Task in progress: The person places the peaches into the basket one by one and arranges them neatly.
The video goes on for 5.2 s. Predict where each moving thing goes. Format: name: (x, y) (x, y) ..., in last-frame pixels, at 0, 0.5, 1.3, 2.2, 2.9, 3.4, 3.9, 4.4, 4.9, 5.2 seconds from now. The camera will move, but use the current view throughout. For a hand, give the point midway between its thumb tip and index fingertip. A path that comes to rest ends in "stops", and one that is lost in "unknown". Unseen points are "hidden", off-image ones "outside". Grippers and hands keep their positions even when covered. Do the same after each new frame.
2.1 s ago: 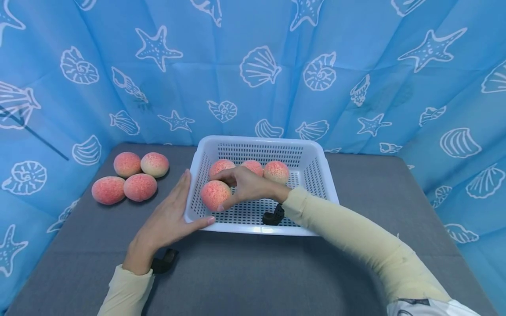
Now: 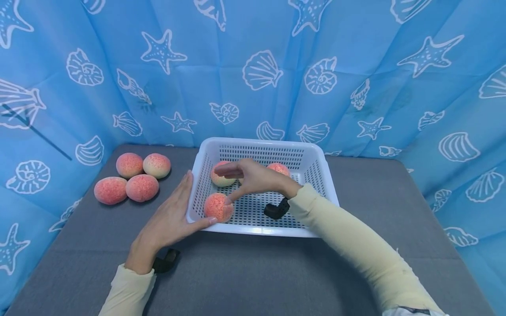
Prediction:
right hand: (224, 187) (246, 179) (289, 192) (333, 195) (326, 200) stops

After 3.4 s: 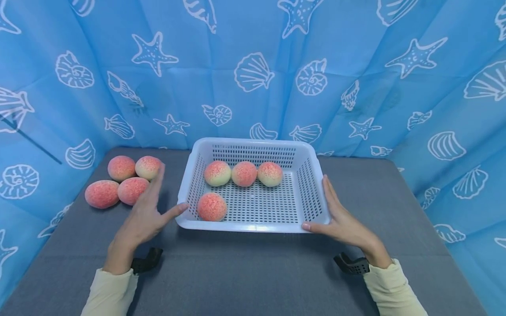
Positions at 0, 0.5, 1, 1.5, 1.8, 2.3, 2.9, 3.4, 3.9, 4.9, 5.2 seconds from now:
pink and yellow peach: (102, 194) (102, 194) (102, 194) (102, 194) (102, 193) (94, 191) (95, 170) (148, 165) (199, 180) (240, 204) (240, 208)
left hand: (179, 185) (104, 177) (94, 192) (103, 192) (102, 192) (95, 190) (97, 170) (147, 168) (198, 180) (250, 203) (249, 207)

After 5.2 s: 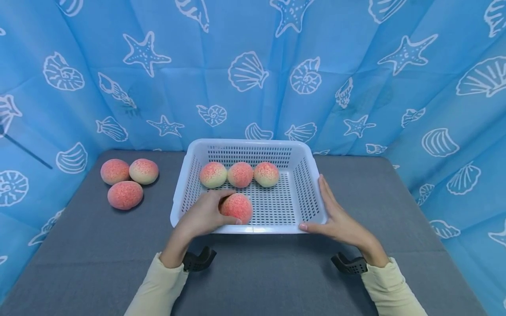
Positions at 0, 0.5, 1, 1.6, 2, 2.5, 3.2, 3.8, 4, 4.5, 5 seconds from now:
pink and yellow peach: (125, 195) (125, 195) (125, 195) (125, 195) (125, 195) (125, 195) (125, 192) (156, 171) (198, 175) (274, 201) (272, 212)
left hand: (245, 207) (246, 212) (243, 208) (206, 183) (153, 173) (121, 184) (126, 189) (162, 170) (203, 174) (285, 199) (281, 211)

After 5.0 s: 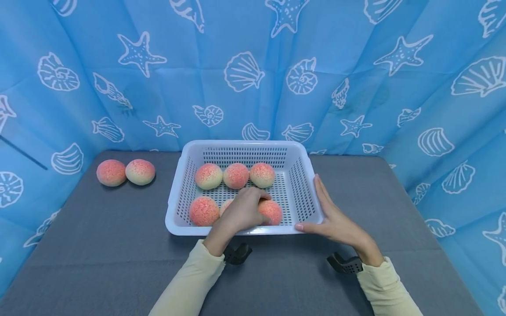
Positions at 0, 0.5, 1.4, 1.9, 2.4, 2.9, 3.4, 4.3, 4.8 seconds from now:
pink and yellow peach: (141, 171) (141, 171) (141, 171) (141, 171) (141, 171) (141, 171) (141, 170) (158, 161) (215, 179)
left hand: (278, 211) (275, 207) (265, 202) (225, 182) (148, 163) (143, 166) (145, 165) (160, 156) (217, 173)

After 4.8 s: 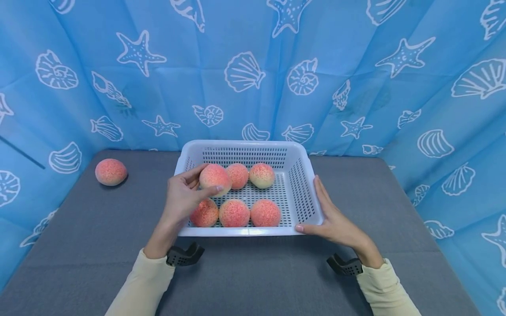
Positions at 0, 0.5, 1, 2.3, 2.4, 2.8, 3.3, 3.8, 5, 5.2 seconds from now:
left hand: (217, 173) (222, 178) (224, 180) (215, 175) (204, 171) (130, 156) (100, 166) (105, 173) (111, 170) (113, 163)

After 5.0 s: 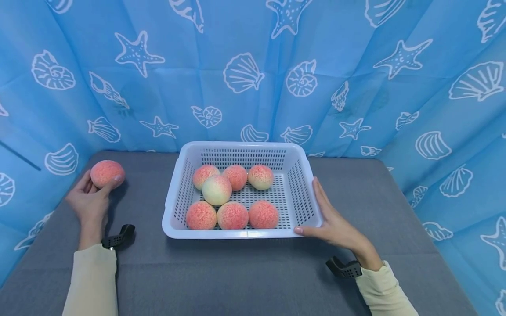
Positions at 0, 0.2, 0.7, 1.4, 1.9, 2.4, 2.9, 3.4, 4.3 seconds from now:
pink and yellow peach: (108, 174) (108, 168) (130, 152) (212, 171) (249, 184) (253, 187) (251, 189) stops
left hand: (108, 171) (110, 164) (132, 148) (214, 167) (256, 179) (260, 185) stops

